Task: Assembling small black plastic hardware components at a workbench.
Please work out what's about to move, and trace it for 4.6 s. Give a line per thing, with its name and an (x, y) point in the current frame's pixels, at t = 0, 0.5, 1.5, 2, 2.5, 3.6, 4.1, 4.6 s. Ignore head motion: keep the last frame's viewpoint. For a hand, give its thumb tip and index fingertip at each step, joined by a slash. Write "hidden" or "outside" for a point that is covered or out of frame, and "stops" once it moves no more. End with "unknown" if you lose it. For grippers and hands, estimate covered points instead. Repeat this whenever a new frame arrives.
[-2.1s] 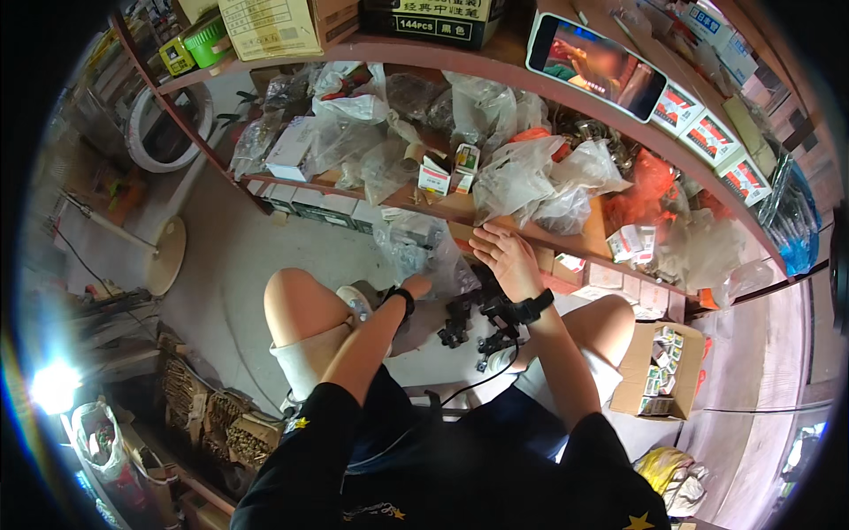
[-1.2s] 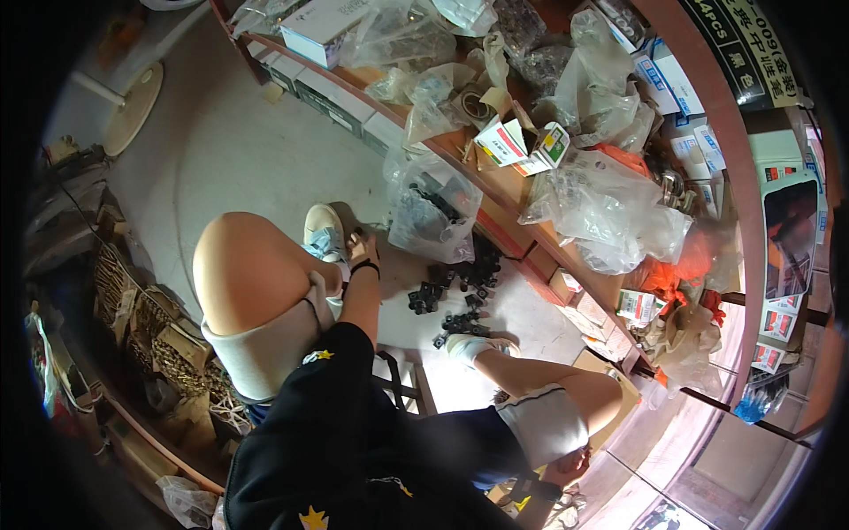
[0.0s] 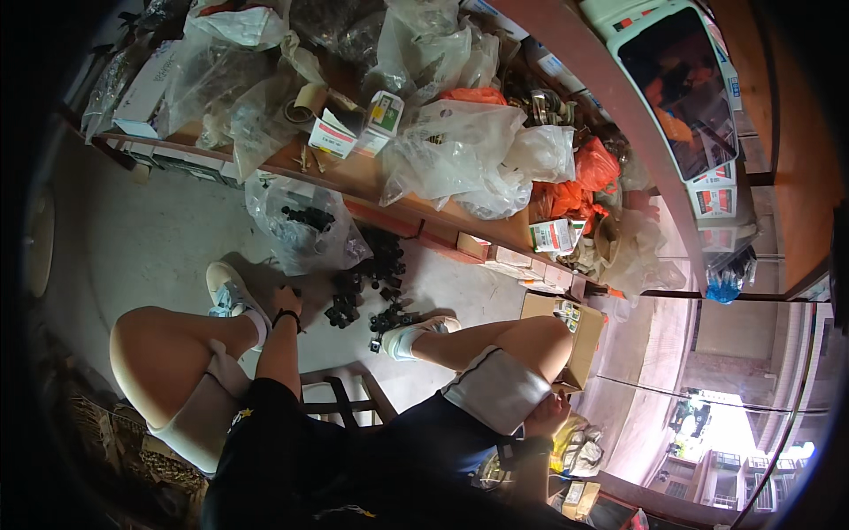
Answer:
small handful of black plastic parts: hidden hidden hidden hidden (253, 213) (350, 279) hidden hidden
left hand: (296, 294)/(287, 289) (301, 284)/(291, 288) (293, 303)/(284, 301) (284, 295)/(277, 294) (254, 215)/(257, 214) (374, 292)/(377, 279) (354, 307)/(328, 293) (361, 286)/(334, 280)
right hand: (560, 390)/(554, 400) (561, 392)/(555, 401) (558, 388)/(554, 397) (557, 374)/(552, 377) (558, 381)/(554, 378) (558, 392)/(555, 390) (554, 402)/(553, 399) (555, 407)/(552, 408)

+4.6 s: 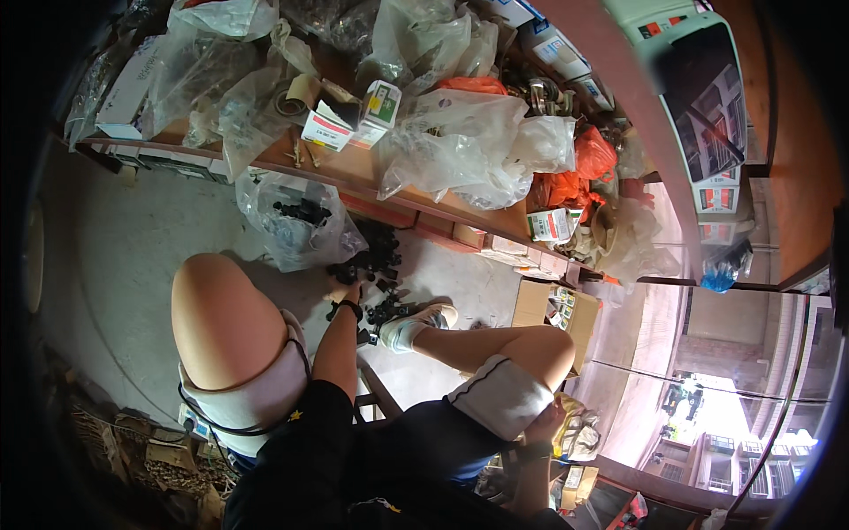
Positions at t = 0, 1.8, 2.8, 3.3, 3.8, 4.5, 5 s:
small handful of black plastic parts: hidden hidden hidden hidden (358, 259) (350, 290) (326, 305)
left hand: (356, 277)/(328, 272) (357, 278)/(370, 259) (370, 276)/(374, 271) (379, 273)/(370, 263) (378, 268)/(379, 268) (349, 279)/(351, 278) (324, 295)/(325, 292)
right hand: (554, 395)/(552, 395) (559, 401)/(554, 404) (563, 394)/(559, 408) (555, 401)/(552, 398) (555, 382)/(553, 377) (451, 251)/(444, 245) (360, 292)/(387, 295)

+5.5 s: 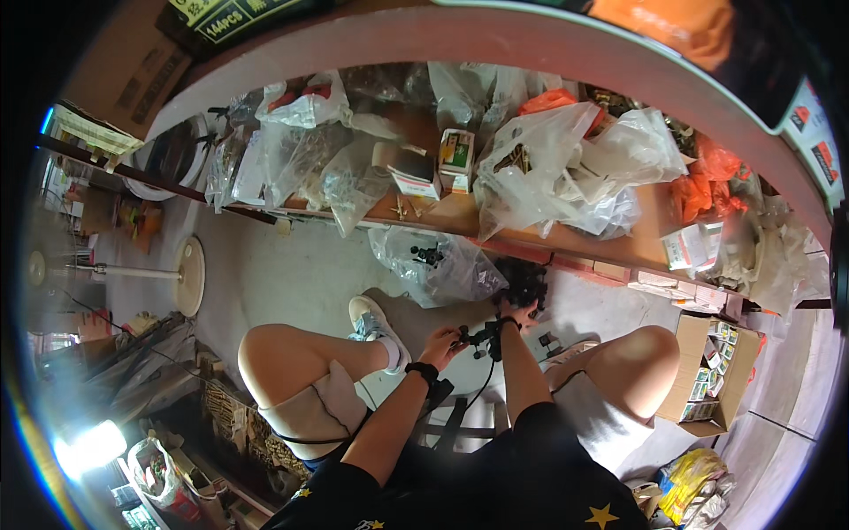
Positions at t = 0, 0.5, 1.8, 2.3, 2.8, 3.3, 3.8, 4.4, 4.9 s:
small handful of black plastic parts: (460, 339) (461, 339) (500, 309) (473, 304) (395, 249) (397, 217) (403, 208) (397, 242) (396, 251)
large bunch of black plastic parts: (525, 288) (542, 288) (533, 283) (526, 299) (539, 305) (540, 309) (550, 317) stops
left hand: (456, 331)/(456, 330) (454, 336)/(454, 333) (496, 303)/(499, 303) (464, 278)/(466, 284) (378, 232)/(381, 236) (386, 201)/(387, 205) (386, 192)/(383, 200) (393, 238)/(394, 225) (396, 230)/(398, 231)
right hand: (502, 296)/(537, 295) (508, 283)/(538, 273) (543, 270)/(537, 262) (539, 281)/(528, 273) (546, 284)/(516, 291) (548, 292)/(519, 292) (561, 292)/(529, 301) (551, 293)/(530, 294) (555, 300)/(525, 297)

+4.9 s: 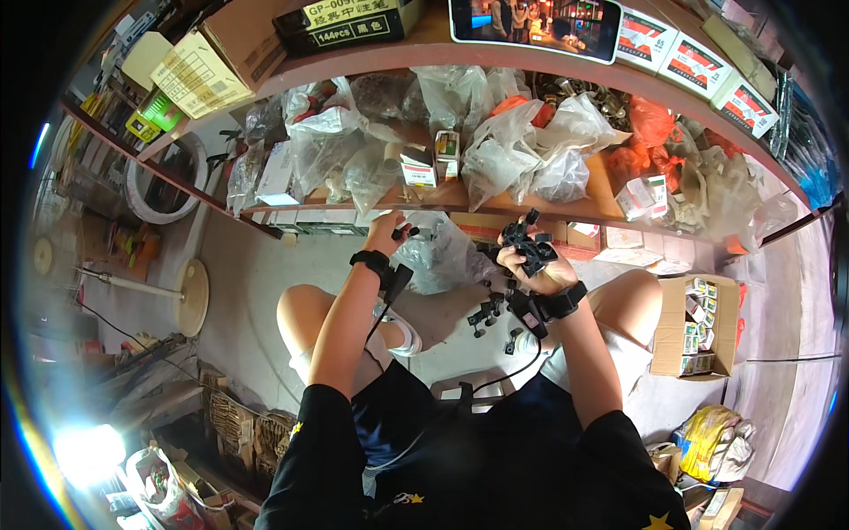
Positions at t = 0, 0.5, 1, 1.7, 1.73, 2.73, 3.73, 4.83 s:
single black plastic part: hidden hidden hidden hidden hidden hidden (481, 236) (453, 229)
left hand: (403, 212)/(403, 215) (397, 210)/(396, 210) (400, 228)/(391, 222) (398, 212)/(392, 206) (398, 213)/(392, 207) (475, 232)/(484, 231) (473, 234)/(476, 230) (441, 209)/(446, 209)

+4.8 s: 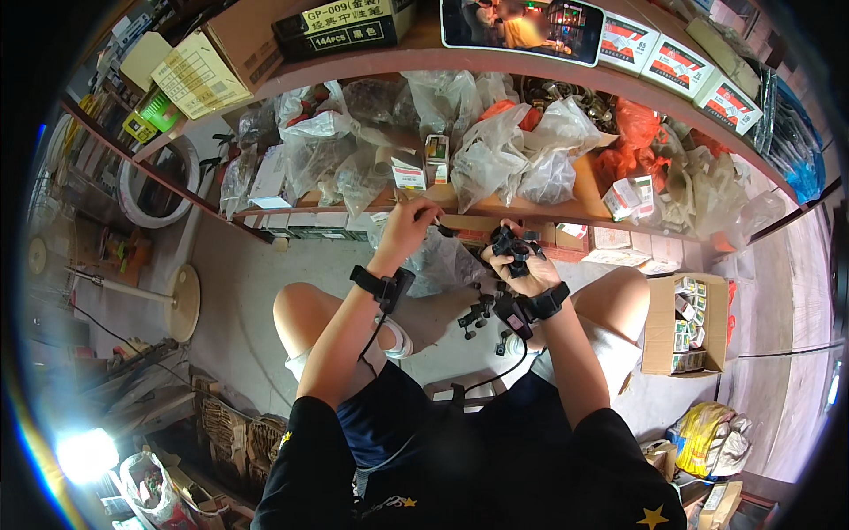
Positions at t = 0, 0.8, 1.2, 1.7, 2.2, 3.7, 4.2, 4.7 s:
large bunch of black plastic parts: (515, 248) (527, 243) (498, 250) (506, 252) (505, 255) (485, 251) (482, 250) (470, 250)
left hand: (433, 209)/(437, 210) (396, 214)/(398, 210) (478, 217)/(494, 213) (497, 229)/(503, 230) (508, 241)/(520, 236) (494, 249)/(500, 239) (489, 244)/(493, 236) (475, 236)/(477, 233)

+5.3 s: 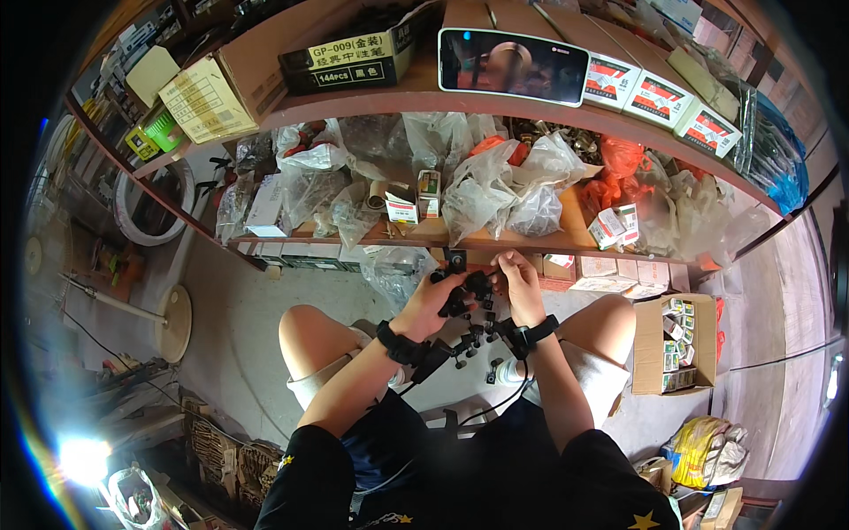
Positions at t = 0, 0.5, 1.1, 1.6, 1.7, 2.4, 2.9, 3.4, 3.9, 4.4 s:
large bunch of black plastic parts: (460, 284) (445, 277) (340, 235) (336, 245) (340, 246) (422, 272) (438, 280) (446, 287) (462, 298) (458, 295)
single black plastic part: hidden (493, 272) (432, 313) hidden hidden hidden hidden hidden hidden hidden
left hand: (463, 271)/(468, 268) (447, 262)/(450, 258) (346, 216)/(347, 222) (332, 218)/(334, 222) (340, 221)/(341, 224) (426, 256)/(427, 259) (445, 265)/(447, 265) (450, 268)/(452, 270) (476, 292)/(478, 294) (469, 283)/(470, 284)
right hand: (503, 253)/(498, 261) (487, 268)/(483, 259) (444, 303)/(444, 316) (439, 266)/(430, 275) (458, 269)/(449, 271) (480, 275)/(473, 254) (475, 277)/(467, 261) (477, 278)/(469, 262) (477, 273)/(470, 273) (484, 265)/(481, 265)

